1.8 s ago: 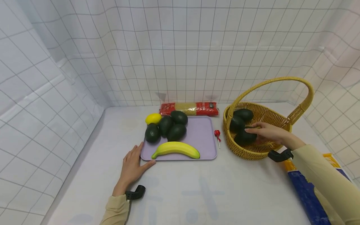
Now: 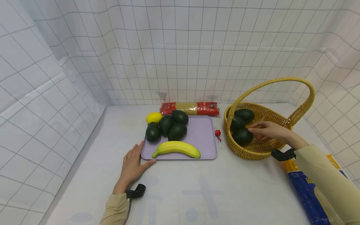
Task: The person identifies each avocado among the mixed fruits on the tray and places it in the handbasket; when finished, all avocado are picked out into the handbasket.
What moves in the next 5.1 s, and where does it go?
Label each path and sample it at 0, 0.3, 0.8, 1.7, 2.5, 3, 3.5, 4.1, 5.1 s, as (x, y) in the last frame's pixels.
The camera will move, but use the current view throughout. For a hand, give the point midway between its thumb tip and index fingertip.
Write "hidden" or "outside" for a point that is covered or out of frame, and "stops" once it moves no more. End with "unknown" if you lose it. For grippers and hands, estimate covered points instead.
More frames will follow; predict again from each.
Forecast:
right hand: (244, 129) (246, 126) (248, 120) (220, 129) (187, 129) (178, 125) (171, 127) (169, 131) (175, 131)

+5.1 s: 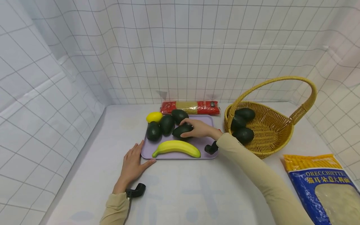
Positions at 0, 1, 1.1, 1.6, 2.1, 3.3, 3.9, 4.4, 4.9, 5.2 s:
dark green avocado: (183, 131) (194, 131) (194, 132) (194, 127) (211, 118) (269, 112) (269, 113) (266, 115) (263, 121) (262, 121)
right hand: (175, 131) (184, 132) (183, 133) (185, 128) (204, 117) (264, 107) (259, 110) (254, 114) (250, 120) (249, 119)

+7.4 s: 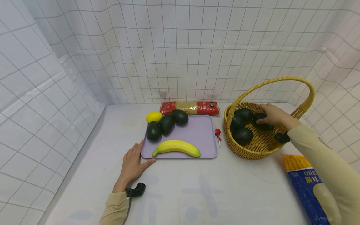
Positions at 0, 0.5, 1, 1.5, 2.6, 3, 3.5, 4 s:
right hand: (250, 115) (243, 118) (232, 123) (212, 133) (183, 119) (176, 116) (171, 116) (171, 118)

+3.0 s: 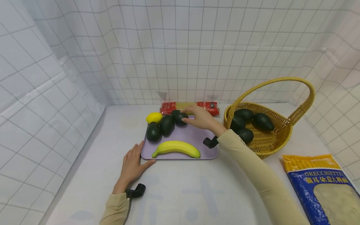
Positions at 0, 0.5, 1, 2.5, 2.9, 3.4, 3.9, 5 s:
dark green avocado: (179, 117) (179, 117) (179, 117) (190, 128) (192, 127) (191, 121) (193, 124) (221, 120)
right hand: (176, 117) (171, 116) (171, 118) (181, 130) (182, 127) (181, 119) (185, 122) (216, 117)

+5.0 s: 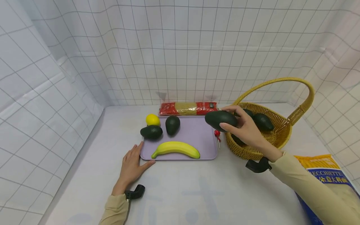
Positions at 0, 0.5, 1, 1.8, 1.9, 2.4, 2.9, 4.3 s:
dark green avocado: (221, 121) (242, 124) (261, 121) (268, 133) (267, 134) (268, 135) stops
right hand: (216, 118) (240, 123) (257, 119) (255, 132) (255, 132) (256, 129) (258, 129) (261, 130)

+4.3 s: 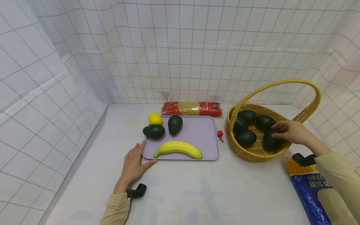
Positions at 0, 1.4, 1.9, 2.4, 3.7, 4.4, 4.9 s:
dark green avocado: (175, 124) (175, 124) (175, 124) (175, 124) (175, 125) (178, 128) (182, 129)
right hand: (265, 132) (237, 132) (208, 128) (184, 124) (164, 120) (168, 128) (172, 128)

